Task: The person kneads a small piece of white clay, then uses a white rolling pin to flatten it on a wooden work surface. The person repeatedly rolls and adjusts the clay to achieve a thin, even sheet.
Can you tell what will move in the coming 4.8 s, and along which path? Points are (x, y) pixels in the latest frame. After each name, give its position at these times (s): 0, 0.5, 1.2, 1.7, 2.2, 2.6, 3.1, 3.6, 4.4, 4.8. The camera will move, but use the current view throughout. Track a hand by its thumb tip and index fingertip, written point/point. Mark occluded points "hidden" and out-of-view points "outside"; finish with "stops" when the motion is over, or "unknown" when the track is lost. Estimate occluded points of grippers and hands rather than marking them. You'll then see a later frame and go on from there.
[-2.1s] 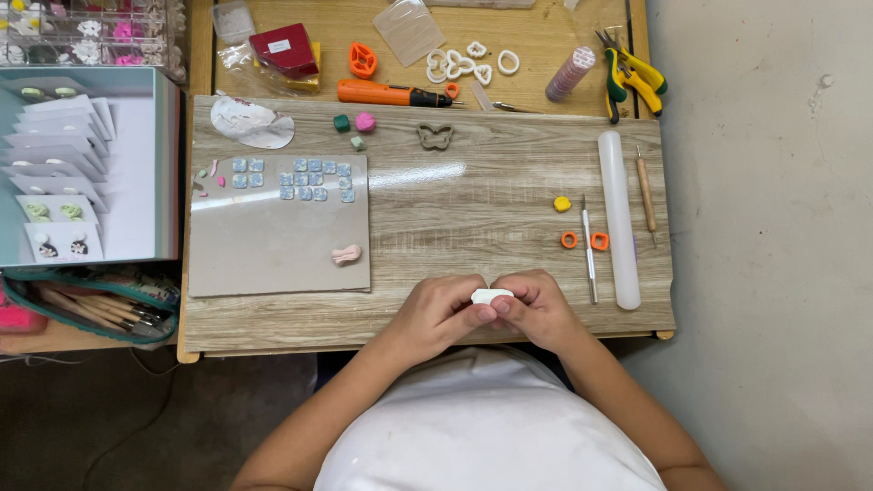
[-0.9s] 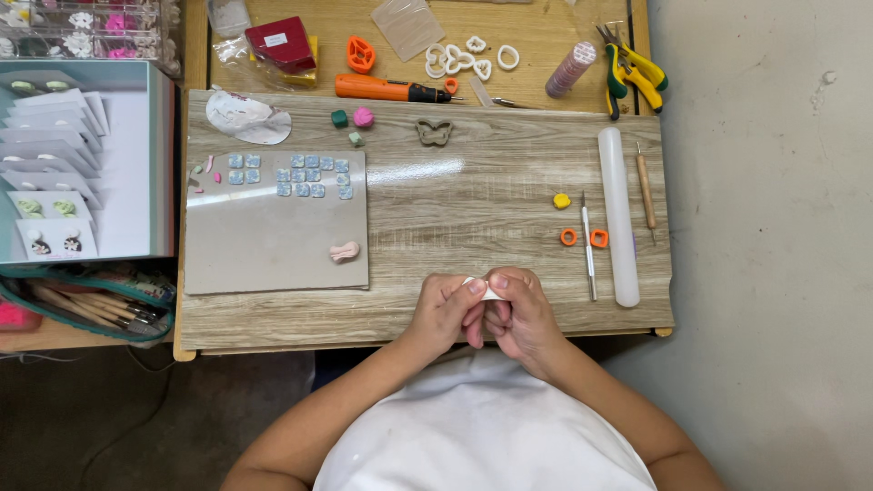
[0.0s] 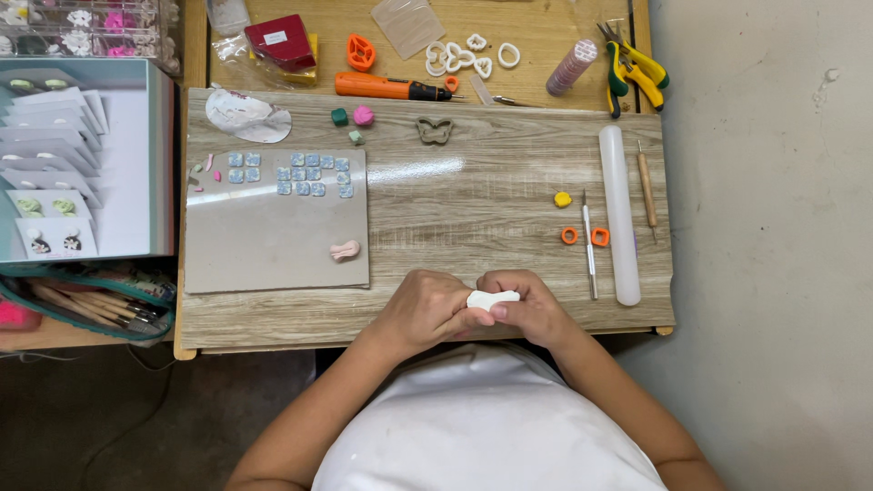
white clay piece: (491, 299) (499, 303) (481, 303) (492, 276) (482, 271) (480, 266) (448, 263) (326, 336) (425, 271) (457, 262)
white rolling pin: (619, 214) (619, 214) (619, 214) (619, 214) (619, 214) (619, 214) (619, 214) (465, 208) (493, 216) (499, 240)
left hand: (493, 316)/(455, 320) (496, 311)/(468, 323) (486, 296)/(452, 321) (470, 277)/(477, 262) (470, 266)/(469, 255) (472, 267)/(468, 252) (448, 280)/(438, 252) (445, 309)/(442, 276) (420, 292)/(418, 264) (477, 283)/(452, 235)
right hand: (487, 309)/(495, 313) (485, 306)/(507, 320) (487, 313)/(502, 320) (498, 290)/(514, 305) (484, 296)/(495, 287) (495, 288)/(499, 275) (511, 282)/(509, 272) (461, 270)/(469, 245) (509, 280)/(511, 247) (523, 293)/(525, 259)

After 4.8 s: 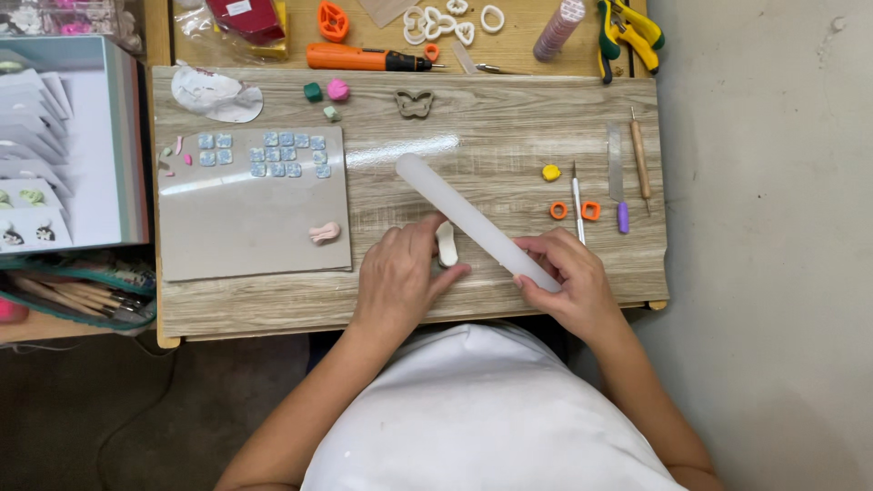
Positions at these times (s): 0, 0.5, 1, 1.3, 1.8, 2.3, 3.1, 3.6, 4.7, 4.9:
white rolling pin: (480, 226) (475, 235) (470, 247) (483, 239) (458, 271) (445, 259) (436, 179) (430, 148) (435, 168) (436, 185)
left hand: (467, 266)/(440, 217) (432, 248)/(425, 239) (505, 279)/(508, 272) (510, 305)/(500, 300) (433, 244)/(406, 254) (432, 236)/(411, 256) (427, 200)/(413, 223) (426, 183)/(412, 207) (430, 179)/(417, 199) (439, 205)/(422, 218)
right hand: (513, 276)/(516, 241) (533, 264)/(521, 248) (527, 268)/(514, 255) (536, 265)/(523, 251) (508, 277)/(499, 255) (497, 256)/(508, 261) (489, 202)/(510, 224) (475, 179)/(508, 212) (489, 177)/(509, 207) (487, 202)/(506, 230)

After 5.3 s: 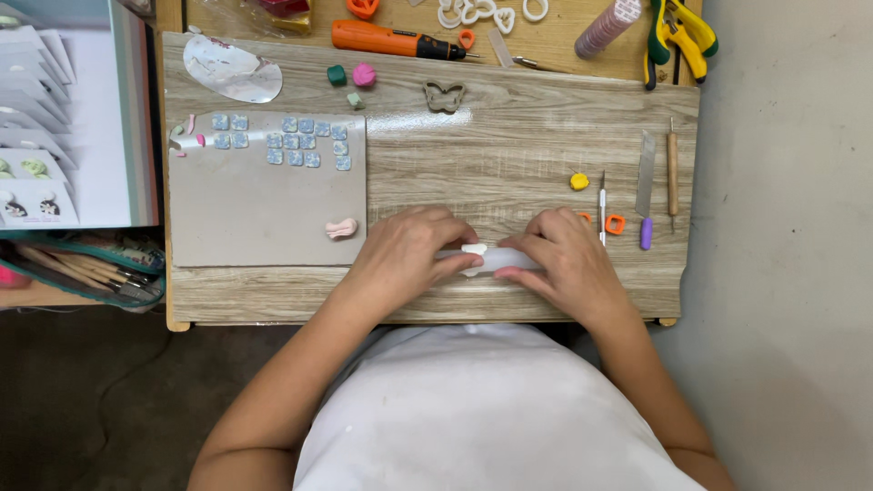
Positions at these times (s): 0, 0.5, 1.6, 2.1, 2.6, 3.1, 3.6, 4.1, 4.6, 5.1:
white rolling pin: (475, 261) (469, 306) (505, 238) (501, 238) (491, 240) (494, 237) (469, 265) (465, 261) (465, 258) (462, 239)
left hand: (478, 260)/(468, 243) (466, 227)/(459, 228) (472, 255)/(464, 248) (459, 293)/(456, 287) (464, 293)/(462, 292) (458, 315)/(448, 316) (443, 241)/(422, 260) (442, 232)/(425, 256) (440, 227)/(420, 251) (433, 190)/(416, 218)
right hand: (497, 268)/(509, 245) (494, 310)/(507, 281) (526, 264)/(546, 238) (522, 265)/(543, 239) (515, 267)/(534, 240) (517, 265)/(538, 239) (492, 272)/(510, 253) (515, 228)/(540, 264) (515, 225)/(538, 257) (517, 197)/(541, 220)

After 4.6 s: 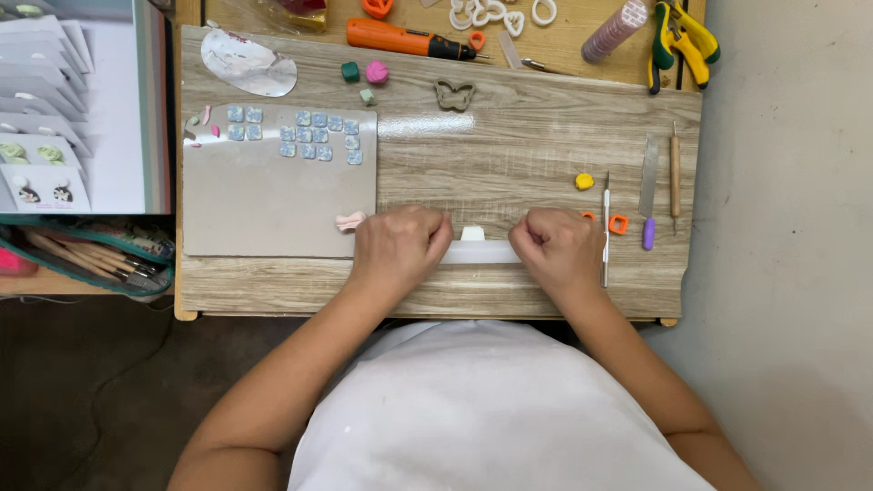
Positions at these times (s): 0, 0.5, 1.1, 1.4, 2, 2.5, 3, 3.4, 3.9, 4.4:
white clay piece: (472, 237) (472, 237) (472, 237) (472, 237) (500, 248) (478, 233) stops
white rolling pin: (472, 251) (469, 233) (470, 244) (474, 257) (490, 268) (509, 287) (525, 250) (522, 245) (531, 238) (532, 241)
left hand: (448, 220)/(427, 242) (442, 184)/(424, 211) (448, 212)/(433, 230) (463, 237)/(444, 235) (490, 247)/(486, 243) (464, 221)/(460, 218) (473, 295)/(466, 293) (536, 313)/(548, 292) (529, 298)/(538, 294) (552, 299)/(547, 303)
right hand: (521, 220)/(544, 251) (523, 194)/(546, 216) (521, 206)/(533, 220) (518, 222)/(536, 247) (544, 241)/(558, 258) (587, 250)/(573, 264) (598, 210)/(576, 243) (596, 203)/(579, 237) stops

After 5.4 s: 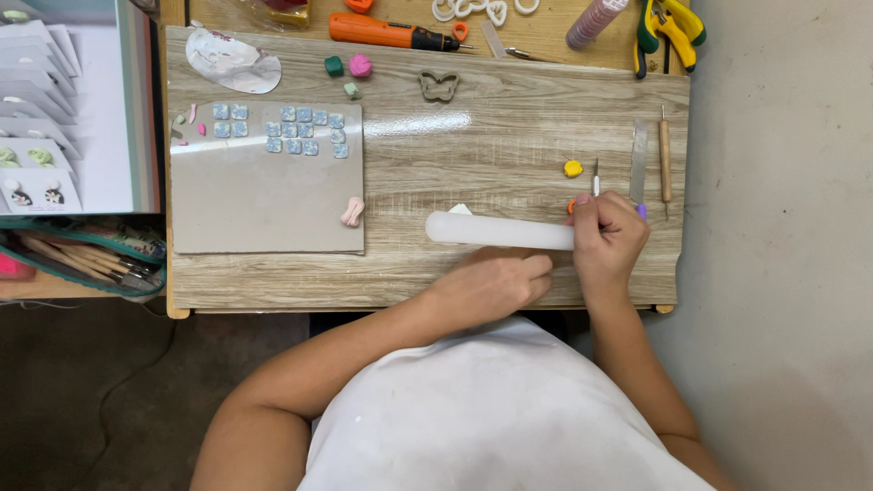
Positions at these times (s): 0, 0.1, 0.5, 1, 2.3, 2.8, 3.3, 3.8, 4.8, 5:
white clay piece: (460, 211) (460, 211) (460, 211) (468, 225) (480, 242) stops
white rolling pin: (518, 233) (516, 235) (513, 234) (513, 243) (481, 258) (479, 250) (481, 255) (481, 249) (480, 243) (481, 239)
left hand: (538, 285)/(535, 289) (532, 294)/(526, 295) (497, 264)/(505, 260) (446, 233)/(468, 213) (447, 235)/(432, 256) (450, 215)/(430, 244) (453, 226)/(437, 247) (453, 216)/(432, 245) (449, 212)/(433, 241) (449, 199)/(431, 230)
right hand: (583, 193)/(569, 226) (582, 194)/(567, 227) (577, 192)/(564, 226) (574, 199)/(563, 234) (515, 228)/(539, 259) (510, 217)/(535, 240) (524, 222)/(541, 256) (516, 212)/(539, 238) (516, 211)/(537, 238) (517, 199)/(537, 228)

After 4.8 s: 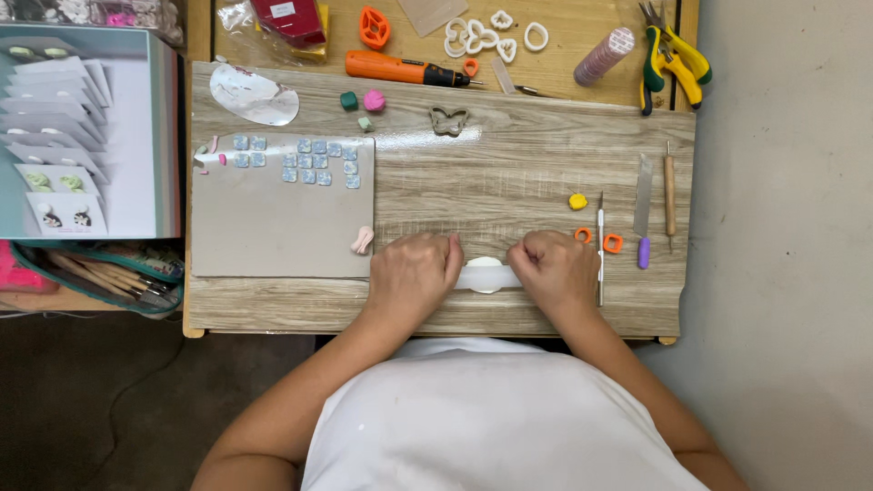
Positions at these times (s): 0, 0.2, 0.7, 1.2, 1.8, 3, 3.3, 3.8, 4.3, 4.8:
white clay piece: (484, 274) (484, 274) (484, 274) (484, 274) (484, 274) (499, 296) (515, 305) (486, 295) stops
white rolling pin: (484, 277) (486, 273) (486, 292) (484, 270) (484, 283) (500, 351) (500, 351) (495, 348) (480, 316) (478, 313)
left hand: (455, 246)/(439, 273) (456, 234)/(437, 262) (462, 271)/(446, 286) (458, 234)/(443, 258) (462, 263)/(446, 282) (494, 294)/(483, 289) (510, 312)/(512, 303) (473, 305)/(472, 292) (456, 302)/(430, 317) (460, 296)/(438, 310)
right hand: (520, 246)/(540, 274) (522, 235)/(541, 263) (525, 265)/(539, 301) (520, 231)/(536, 261) (517, 257)/(531, 273) (527, 351)/(529, 328) (529, 354)/(531, 331) (527, 349)/(528, 328) (498, 324)/(503, 302) (507, 298)/(528, 323)

